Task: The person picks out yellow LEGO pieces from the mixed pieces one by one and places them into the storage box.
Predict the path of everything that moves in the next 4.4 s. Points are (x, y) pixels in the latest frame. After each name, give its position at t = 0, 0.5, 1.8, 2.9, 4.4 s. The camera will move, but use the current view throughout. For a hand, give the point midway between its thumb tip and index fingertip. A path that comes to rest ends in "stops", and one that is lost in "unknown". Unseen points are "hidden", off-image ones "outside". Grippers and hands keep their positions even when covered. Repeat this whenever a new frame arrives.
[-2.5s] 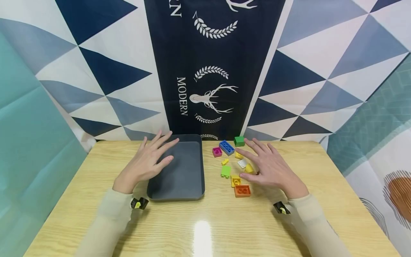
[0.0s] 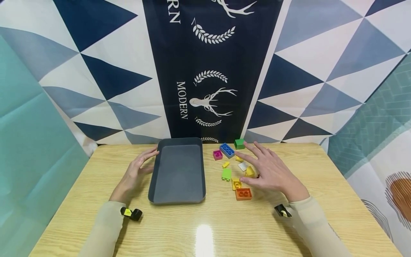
left hand: (157, 154) (159, 156) (161, 165) (163, 169) (163, 169)

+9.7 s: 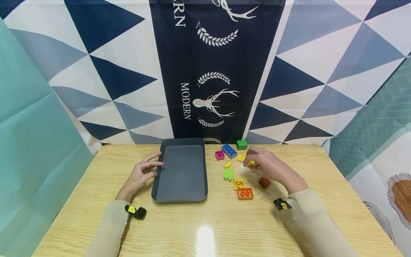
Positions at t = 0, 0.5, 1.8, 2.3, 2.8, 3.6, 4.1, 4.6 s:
yellow sloped LEGO brick: (252, 163) (250, 164) (234, 164) (229, 165) (225, 165) (217, 163) (208, 161) (200, 162)
right hand: (254, 169) (251, 169) (238, 169) (233, 171) (228, 170) (221, 168) (214, 166) (206, 166)

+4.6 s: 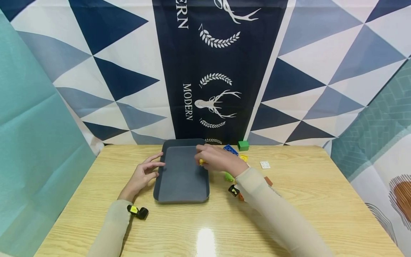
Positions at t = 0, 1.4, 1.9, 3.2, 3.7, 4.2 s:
yellow sloped LEGO brick: (202, 162) (193, 170) (192, 174) (191, 185) stops
right hand: (207, 167) (199, 176) (199, 180) (199, 190) stops

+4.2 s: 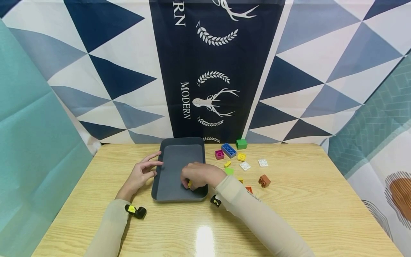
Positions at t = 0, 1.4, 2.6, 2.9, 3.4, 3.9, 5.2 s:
right hand: (197, 190) (193, 193) (197, 179) (196, 173) (197, 171) (203, 170) (224, 161)

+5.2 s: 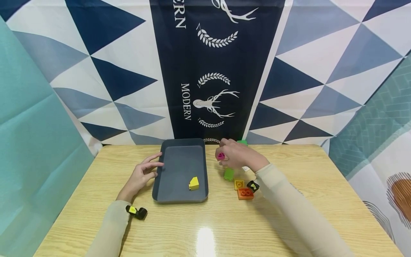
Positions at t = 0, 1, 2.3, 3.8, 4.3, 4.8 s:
right hand: (225, 162) (230, 165) (228, 171) (235, 171) stops

